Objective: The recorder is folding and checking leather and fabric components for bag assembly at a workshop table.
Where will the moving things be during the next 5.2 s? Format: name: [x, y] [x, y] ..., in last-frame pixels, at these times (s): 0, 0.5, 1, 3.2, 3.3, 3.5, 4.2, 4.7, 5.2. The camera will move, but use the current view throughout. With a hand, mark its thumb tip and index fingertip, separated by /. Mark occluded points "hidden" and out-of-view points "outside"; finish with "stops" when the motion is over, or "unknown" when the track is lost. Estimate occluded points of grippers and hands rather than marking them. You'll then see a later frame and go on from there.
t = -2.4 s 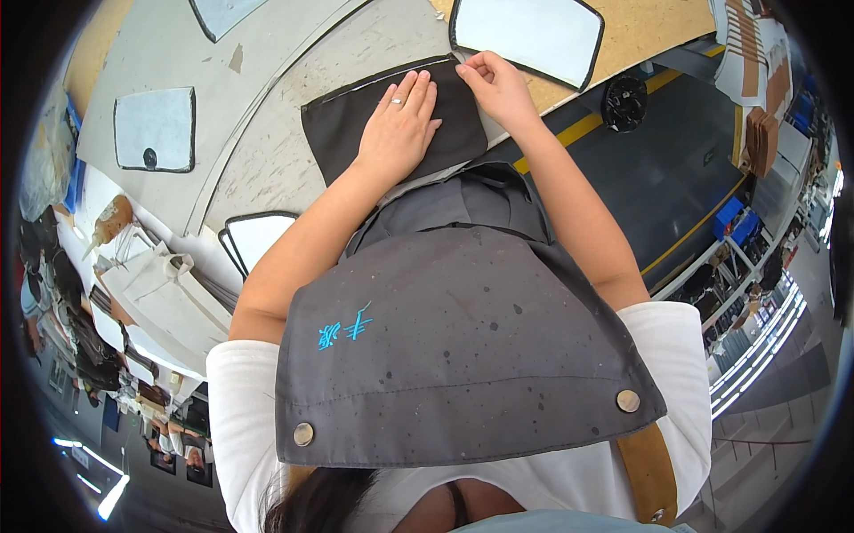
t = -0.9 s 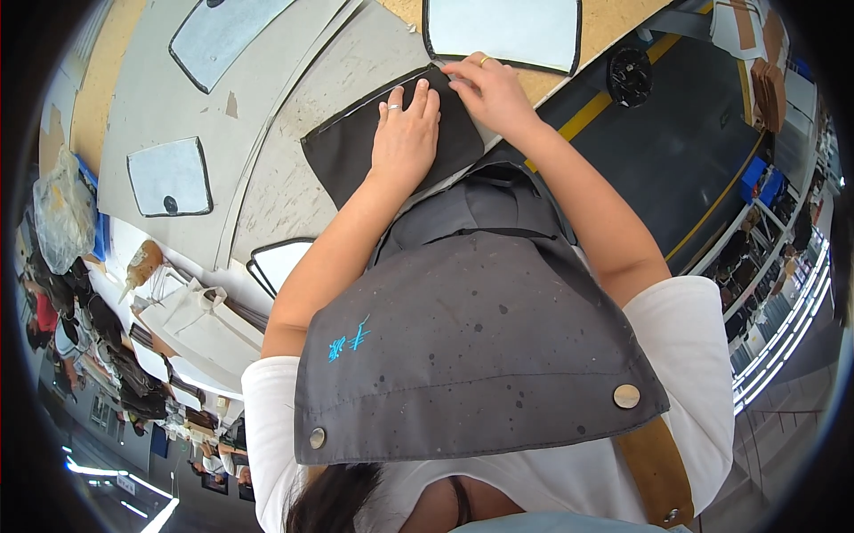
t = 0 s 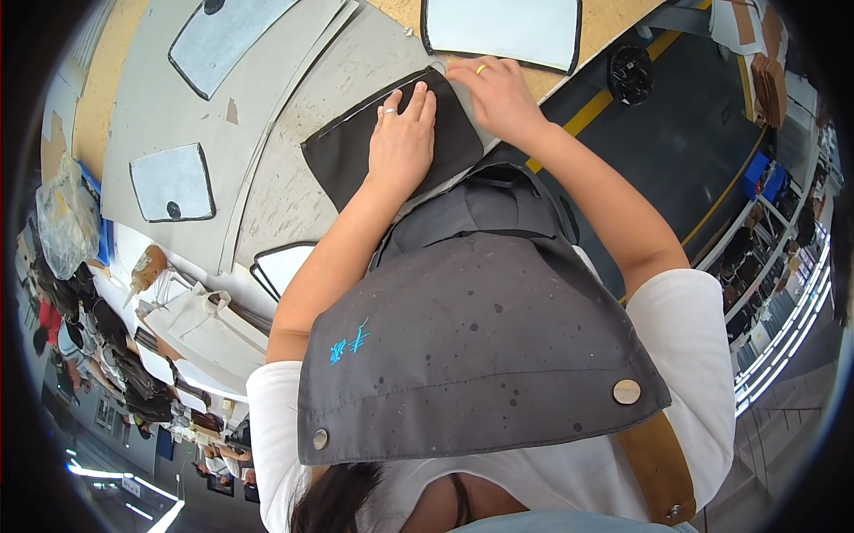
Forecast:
dark layered leather flap: [390, 139] [389, 139] [393, 138] [367, 151] [348, 207] [335, 230] [342, 239] [341, 247] [368, 252]
left hand: [429, 121]/[428, 92] [426, 122]/[426, 93] [416, 131]/[414, 101] [345, 176]/[333, 154] [281, 225]/[263, 203] [246, 251]/[232, 232] [254, 263]/[234, 244] [274, 280]/[240, 268] [289, 268]/[267, 257]
right hand: [475, 85]/[454, 72] [460, 99]/[430, 93] [459, 101]/[433, 85] [459, 83]/[444, 50] [446, 100]/[419, 85] [450, 124]/[418, 107] [395, 168]/[370, 148] [376, 154]/[366, 145] [380, 144]/[373, 142]

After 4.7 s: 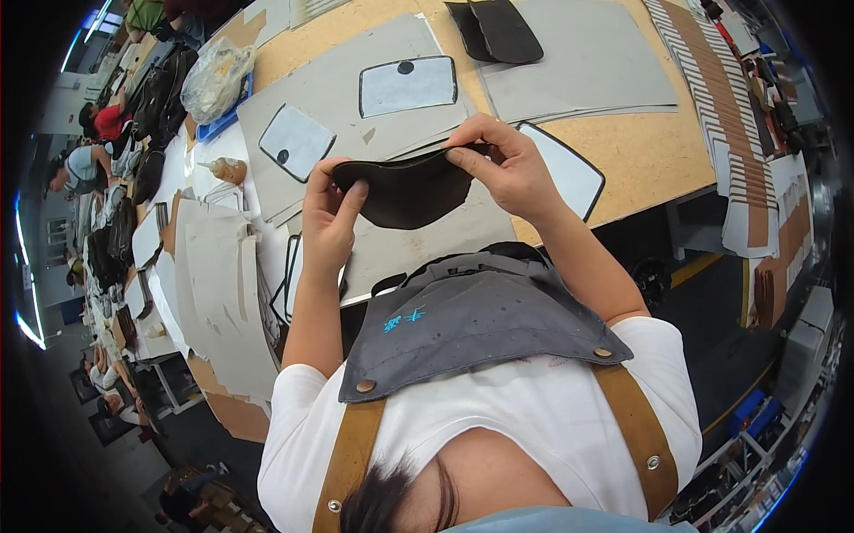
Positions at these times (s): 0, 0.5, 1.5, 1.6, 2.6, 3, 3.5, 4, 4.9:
dark layered leather flap: [407, 191] [417, 200] [418, 169] [417, 168] [430, 201] [438, 215] [431, 207] [434, 219] [419, 227]
left hand: [364, 184]/[357, 166] [380, 179]/[380, 164] [386, 174]/[382, 168] [386, 174]/[382, 166] [390, 165]/[401, 160] [414, 175]/[422, 163] [430, 189]/[424, 175] [423, 188]/[419, 179] [386, 197]/[394, 183]
right hand: [450, 159]/[449, 154] [454, 158]/[452, 155] [451, 155]/[449, 150] [451, 156]/[449, 151] [460, 165]/[456, 155] [458, 174]/[455, 163] [446, 184]/[449, 171] [462, 181]/[464, 171] [465, 198]/[466, 188]

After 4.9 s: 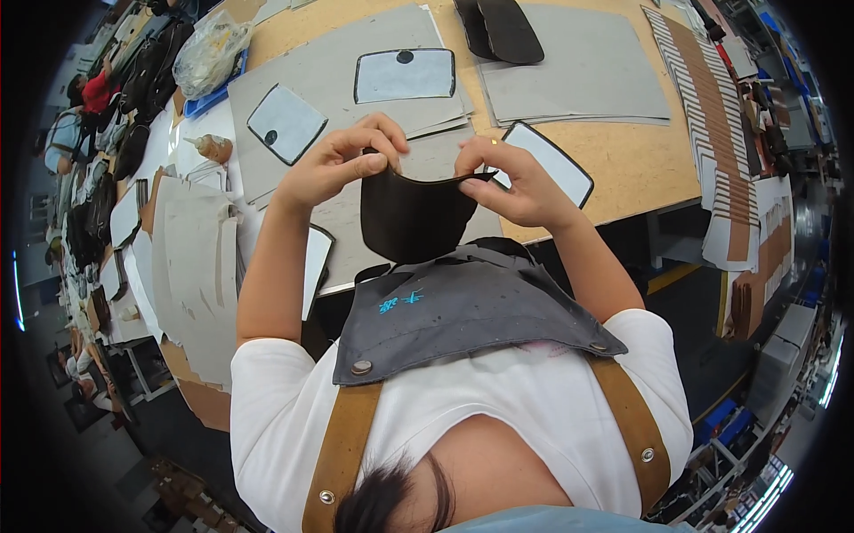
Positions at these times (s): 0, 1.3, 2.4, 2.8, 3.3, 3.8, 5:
dark layered leather flap: [416, 216] [432, 186] [386, 172] [396, 181] [398, 177] [407, 185] [429, 193]
left hand: [385, 183]/[393, 169] [434, 149]/[438, 126] [327, 169]/[339, 149] [336, 166]/[345, 150] [348, 168]/[355, 152] [367, 164]/[370, 153] [386, 192]/[395, 178]
right hand: [464, 190]/[466, 180] [458, 162]/[463, 149] [441, 152]/[433, 128] [443, 151]/[438, 135] [446, 153]/[443, 146] [453, 158]/[453, 150] [466, 176]/[465, 169]

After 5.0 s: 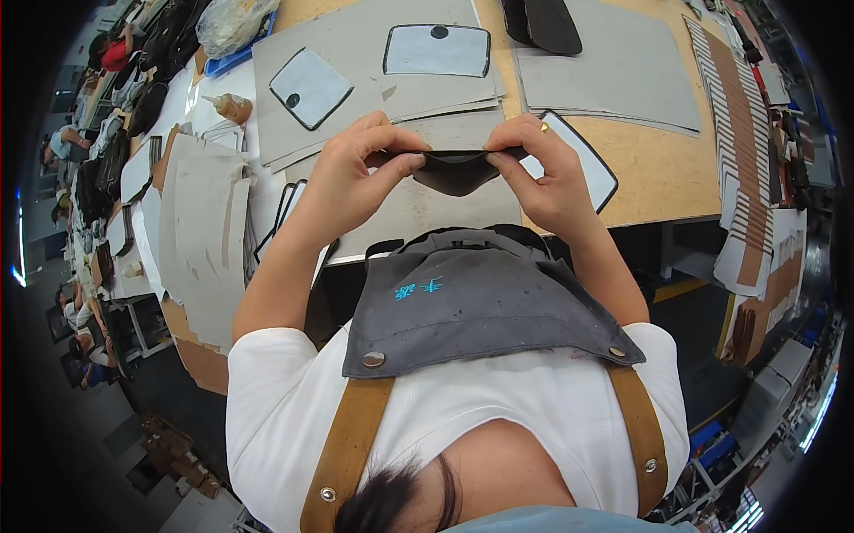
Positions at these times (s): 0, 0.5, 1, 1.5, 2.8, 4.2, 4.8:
dark layered leather flap: [455, 171] [445, 181] [441, 199] [443, 191] [428, 189] [479, 181] [461, 118]
left hand: [410, 164]/[420, 151] [411, 167]/[424, 155] [435, 175]/[442, 157] [445, 171]/[451, 155] [445, 177]/[442, 165] [457, 165]/[451, 156] [371, 106]/[360, 78]
right hand: [495, 158]/[496, 150] [486, 165]/[484, 152] [479, 179]/[480, 162] [462, 175]/[472, 161] [460, 182]/[466, 174] [475, 158]/[476, 151] [492, 190]/[469, 178]

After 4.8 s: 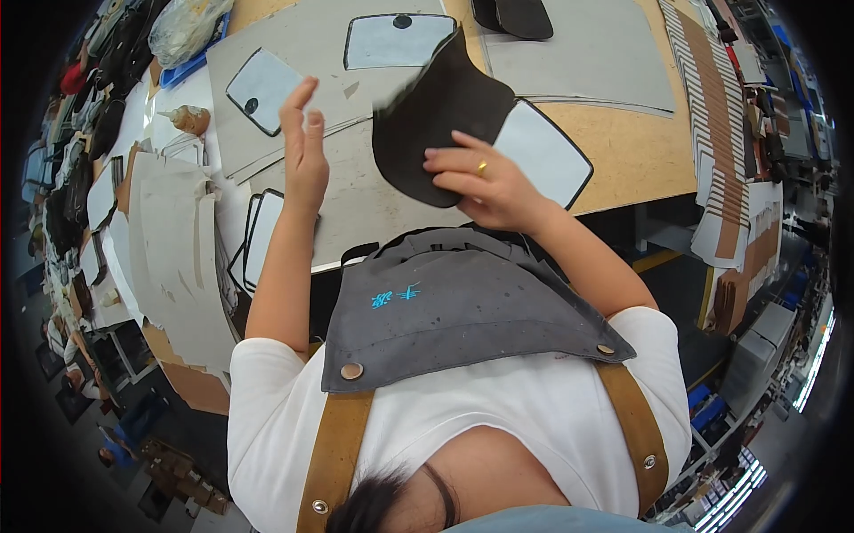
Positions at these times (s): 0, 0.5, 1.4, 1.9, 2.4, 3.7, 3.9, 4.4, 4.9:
dark layered leather flap: [434, 120] [442, 147] [531, 10] stops
white-backed leather panel with black dot: [398, 41] [398, 41] [398, 41] [398, 41] [397, 39] [413, 155] [338, 145] [315, 165] [337, 142]
plain white panel with black border: [540, 155] [540, 155] [540, 155] [540, 155] [531, 155] [545, 160] [494, 162] [403, 193] [403, 193]
left hand: [333, 112]/[320, 81] [424, 170]/[419, 157] [446, 184]/[446, 159] [399, 116]/[401, 95] [390, 67]/[395, 60] [369, 168]/[357, 154] [312, 148]/[306, 138] [314, 168]/[315, 145] [354, 146]/[360, 119]
right hand: [468, 189]/[444, 181] [456, 186]/[470, 167] [558, 28]/[562, 17] [564, 78]/[564, 72] [559, 166]/[559, 159] [570, 135]/[566, 123] [517, 132]/[510, 117] [414, 144]/[402, 90] [445, 122]/[437, 106]

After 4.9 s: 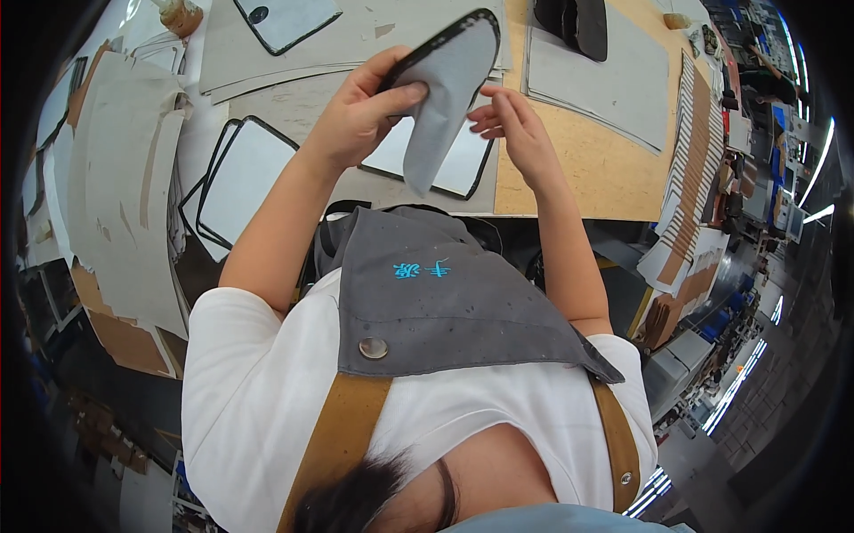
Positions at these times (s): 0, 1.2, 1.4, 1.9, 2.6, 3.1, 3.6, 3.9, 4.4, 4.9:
white-backed leather panel with black dot: [443, 91] [463, 138] [466, 139] [469, 155] [468, 162] [464, 153] [455, 124] [476, 125] [477, 116] [439, 159]
plain white panel with black border: [436, 148] [436, 148] [436, 148] [436, 148] [436, 148] [436, 148] [436, 148] [436, 148] [420, 145] [430, 117]
left hand: [417, 96]/[432, 69] [470, 95]/[468, 88] [474, 104]/[471, 96] [475, 110]/[464, 116] [478, 118]/[466, 126] [476, 110]/[469, 118] [452, 77]/[453, 85] [386, 94]/[383, 84] [384, 163]/[386, 151] [384, 136]/[386, 132]
right hand: [495, 103]/[488, 83] [487, 93]/[493, 88] [485, 100]/[493, 97] [503, 93]/[498, 95] [492, 100]/[488, 103] [488, 103]/[492, 102] [483, 126]/[494, 103] [530, 151]/[543, 135] [489, 159]/[488, 148] [485, 154]/[479, 143]

